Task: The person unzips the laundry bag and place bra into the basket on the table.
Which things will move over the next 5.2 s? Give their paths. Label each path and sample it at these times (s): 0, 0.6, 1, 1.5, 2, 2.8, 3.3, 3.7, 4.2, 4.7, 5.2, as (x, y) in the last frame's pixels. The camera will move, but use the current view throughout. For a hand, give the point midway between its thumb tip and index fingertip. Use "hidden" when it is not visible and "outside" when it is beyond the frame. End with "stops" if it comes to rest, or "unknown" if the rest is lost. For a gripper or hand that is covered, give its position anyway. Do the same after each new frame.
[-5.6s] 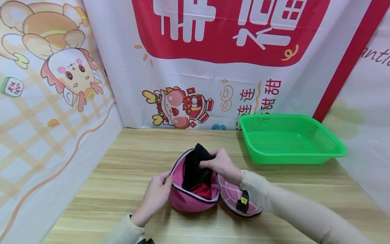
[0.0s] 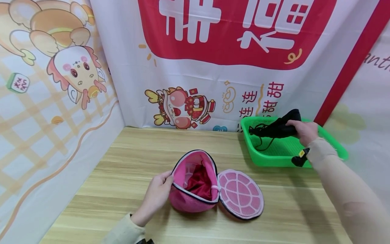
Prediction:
black bra: (279, 127) (272, 140) (271, 145) (275, 144) stops
right hand: (286, 123) (273, 135) (270, 134) (269, 127) (260, 128) (225, 152) (201, 170) (195, 177) (191, 182) (195, 185) (195, 176)

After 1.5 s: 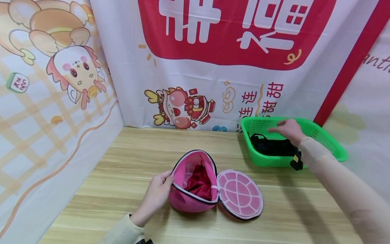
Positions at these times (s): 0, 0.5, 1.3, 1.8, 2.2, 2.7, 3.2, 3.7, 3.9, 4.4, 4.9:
right hand: (268, 127) (259, 128) (225, 152) (201, 170) (194, 177) (191, 182) (194, 185) (194, 176) (193, 175) (190, 174) (188, 176)

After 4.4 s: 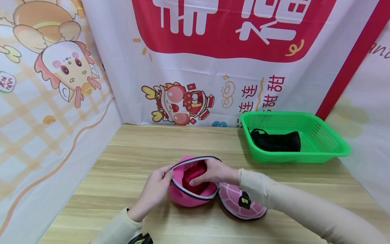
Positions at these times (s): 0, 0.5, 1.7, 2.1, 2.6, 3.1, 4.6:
dark red bra: (195, 177) (195, 177) (196, 179) (196, 178) (195, 176) (198, 174) (208, 157)
right hand: (188, 173) (187, 175) (189, 179) (190, 178) (191, 177) (197, 173) (209, 151)

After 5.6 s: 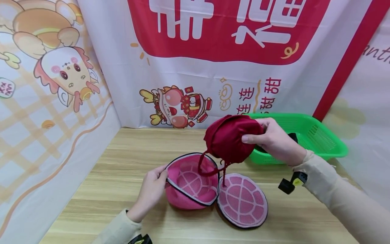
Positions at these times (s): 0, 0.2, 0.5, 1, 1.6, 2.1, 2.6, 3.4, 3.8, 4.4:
dark red bra: (232, 138) (239, 132) (249, 125) (263, 116) (281, 106) (294, 104) (299, 112) (305, 122) (301, 133) (303, 133)
right hand: (236, 134) (243, 126) (253, 119) (268, 109) (285, 100) (296, 99) unknown

